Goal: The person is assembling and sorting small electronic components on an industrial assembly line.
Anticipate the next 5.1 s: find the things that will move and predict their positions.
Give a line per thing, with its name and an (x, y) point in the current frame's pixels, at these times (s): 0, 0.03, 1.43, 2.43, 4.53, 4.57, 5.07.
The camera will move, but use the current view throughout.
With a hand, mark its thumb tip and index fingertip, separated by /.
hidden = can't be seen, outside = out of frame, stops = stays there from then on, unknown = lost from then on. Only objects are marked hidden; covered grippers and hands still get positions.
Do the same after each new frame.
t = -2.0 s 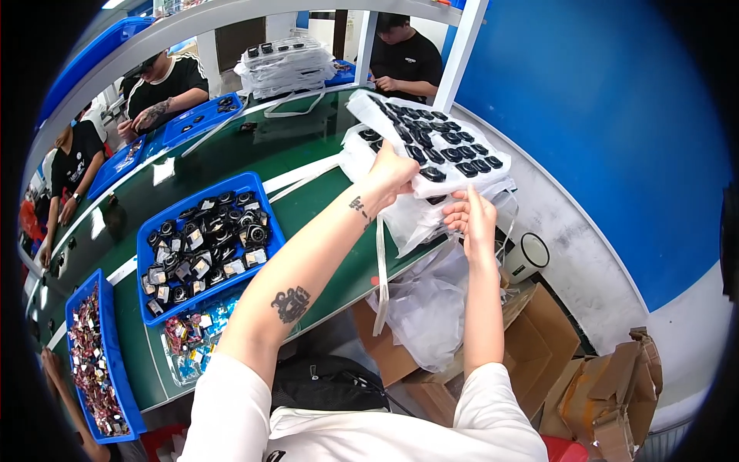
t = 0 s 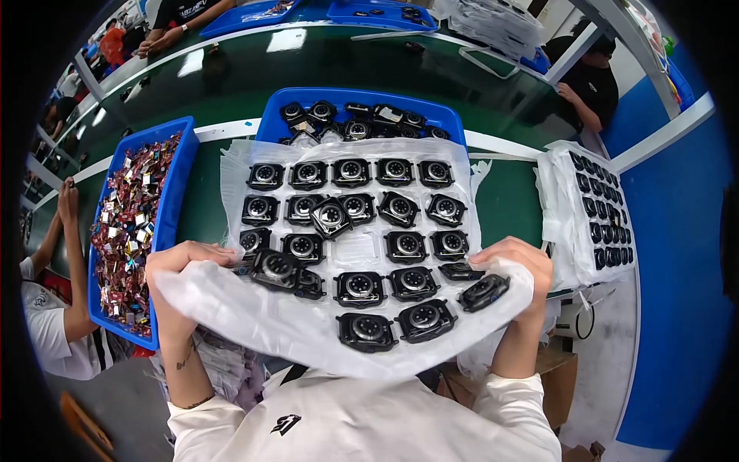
white foam sheet: (346, 283) (346, 282) (341, 275) (376, 100) (528, 331) (543, 345) (540, 330)
clear plastic compartment tray: (356, 246) (356, 248) (354, 188) hidden (519, 338) (530, 351) (513, 369)
batch of black watch cases: (356, 237) (356, 237) (354, 175) hidden hidden hidden hidden
left hand: (213, 262)/(213, 255) (213, 257)/(211, 251) (131, 189)/(160, 177) (261, 104)/(270, 107) (456, 372)/(468, 361) (453, 374)/(469, 362) (434, 369)/(453, 361)
right hand: (486, 273)/(488, 260) (485, 270)/(486, 258) (544, 234)/(539, 201) (519, 113)/(471, 94) (556, 342)/(560, 334) (554, 340)/(558, 332) (531, 313)/(534, 316)

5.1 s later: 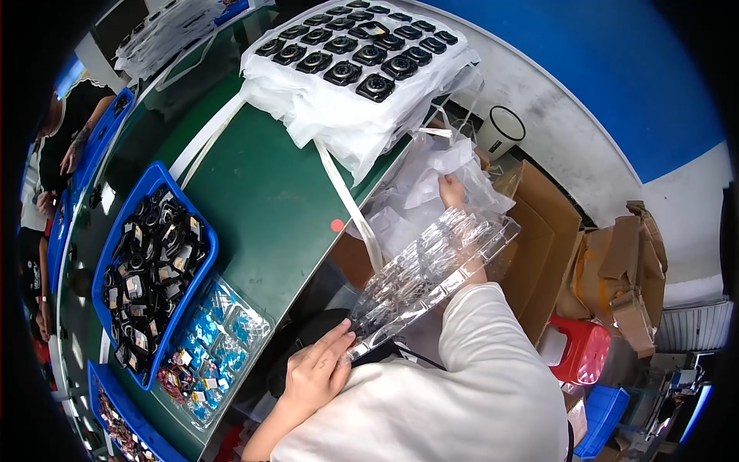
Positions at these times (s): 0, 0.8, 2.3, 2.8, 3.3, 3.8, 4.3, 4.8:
white foam sheet: (456, 182) (431, 222) hidden hidden hidden hidden hidden hidden
clear plastic compartment tray: (427, 275) (534, 280) hidden hidden hidden hidden hidden hidden
handful of red circuit boards with batteries: hidden hidden (134, 443) (141, 440) (142, 441) (108, 456) (138, 370) (219, 324)
left hand: (347, 354)/(349, 337) (355, 352)/(352, 328) (153, 442)/(117, 433) (160, 440)/(131, 427) (148, 445)/(135, 438) unknown
right hand: (437, 176)/(445, 174) (523, 277)/(507, 280) (225, 251)/(223, 256) (234, 248)/(229, 251) (232, 255)/(227, 258) (225, 267)/(221, 270) (204, 395)/(183, 395) (220, 370)/(211, 372)

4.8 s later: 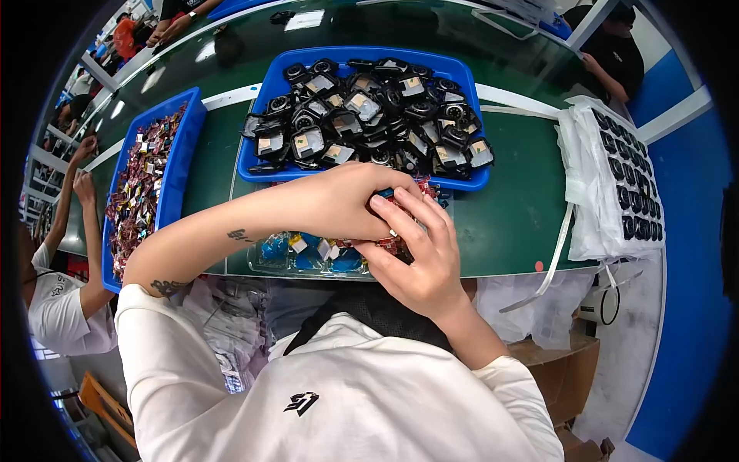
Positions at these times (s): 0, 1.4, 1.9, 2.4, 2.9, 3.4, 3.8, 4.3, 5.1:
handful of red circuit boards with batteries: (398, 219) (365, 229) (365, 229) (365, 229) hidden hidden hidden hidden hidden
handful of red circuit boards with batteries: hidden (140, 251) (136, 240) (107, 203) (305, 215) (298, 215) (307, 212) (313, 214) (314, 223)
red circuit board with battery: hidden hidden hidden hidden (267, 169) (275, 155) stops
left hand: (387, 235)/(406, 211) (165, 262)/(132, 216) (146, 236)/(136, 224) (118, 194)/(110, 188) (323, 253)/(322, 227) (320, 262)/(297, 183) (316, 252)/(307, 181) (320, 248)/(320, 201) (290, 215)/(283, 187)
right hand: (371, 252)/(366, 246) (359, 265)/(365, 213) (383, 246)/(383, 225) (393, 242)/(393, 231) (385, 247)/(385, 233) (308, 275)/(300, 228) (328, 259)/(330, 204) (331, 252)/(328, 203) (329, 254)/(332, 198)

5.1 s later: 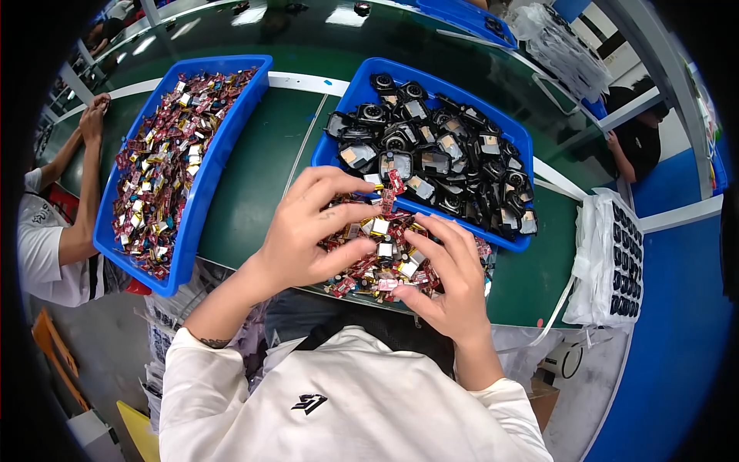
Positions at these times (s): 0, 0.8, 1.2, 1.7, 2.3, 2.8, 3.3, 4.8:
red circuit board with battery: (393, 185) (392, 196) (397, 196) (494, 111) (490, 87) (480, 85) (496, 55) (459, 84)
left hand: (369, 241)/(373, 213) (380, 212)/(394, 188) (362, 219)/(366, 197) (480, 123)/(490, 103) (484, 101)/(469, 85) (492, 107)/(487, 102) (491, 53)/(487, 60) (476, 89)/(474, 93)
right hand: (393, 286)/(412, 236) (459, 210)/(450, 195) (416, 198)/(411, 187) (505, 110)/(493, 110) (513, 109)/(512, 76) (525, 107)/(521, 115) (524, 168)/(519, 160) (491, 99)/(492, 77)

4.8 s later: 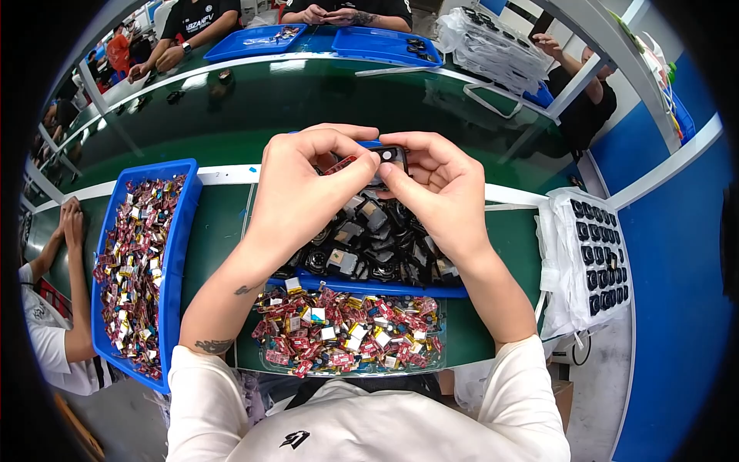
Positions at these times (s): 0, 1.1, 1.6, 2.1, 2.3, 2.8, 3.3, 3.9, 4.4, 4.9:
red circuit board with battery: (342, 165) (394, 160) (399, 153) (323, 110) (273, 128) (260, 128) (230, 127) stops
black watch case: (388, 162) (411, 155) (404, 153) (329, 110) (273, 127) (260, 126) (229, 125) stops
red circuit board with battery: hidden hidden hidden hidden hidden (332, 302) (363, 208) (353, 159) (357, 179) (356, 177)
left hand: (367, 159)/(368, 161) (383, 171)/(377, 170) (384, 162)/(380, 162) (313, 113)/(308, 117) (268, 126)/(260, 132) (325, 124)/(322, 119) (361, 233)/(377, 166) (362, 173)/(358, 166) (373, 196)/(370, 180) (386, 190)/(382, 188)
right hand: (383, 166)/(382, 138) (413, 145)/(412, 135) (401, 160)/(411, 143) (401, 160)/(405, 152) (364, 220)/(366, 207) (345, 297)/(338, 283) (375, 220)/(366, 199) (378, 192)/(369, 165) (392, 181)/(387, 169) (410, 172)/(400, 186)

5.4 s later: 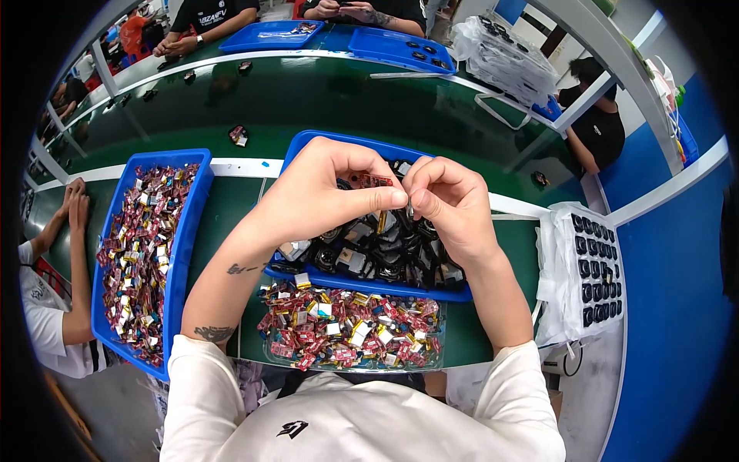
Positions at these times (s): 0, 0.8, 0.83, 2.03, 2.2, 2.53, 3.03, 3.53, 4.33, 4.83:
red circuit board with battery: (372, 182) (327, 124) (327, 126) (352, 171) (354, 172) (389, 164) (405, 161) (405, 155) (366, 134) hidden
black watch case: hidden (363, 230) (364, 230) (397, 169) (398, 170) (414, 162) (416, 162) (408, 157) (366, 134) hidden
left hand: (400, 197)/(394, 197) (358, 127)/(355, 132) (359, 129)/(356, 134) (379, 166)/(378, 166) (380, 166)/(379, 167) (394, 165)/(386, 159) (400, 173)/(396, 172) (397, 162)/(391, 161) (360, 117)/(347, 111) (367, 136)/(361, 128)
right hand: (416, 194)/(411, 193) (379, 227)/(376, 211) (377, 228)/(378, 216) (397, 178)/(400, 150) (400, 175)/(402, 151) (425, 158)/(427, 143) (422, 162)/(423, 145) (427, 166)/(424, 147) (364, 280)/(358, 276) (344, 300)/(347, 292)

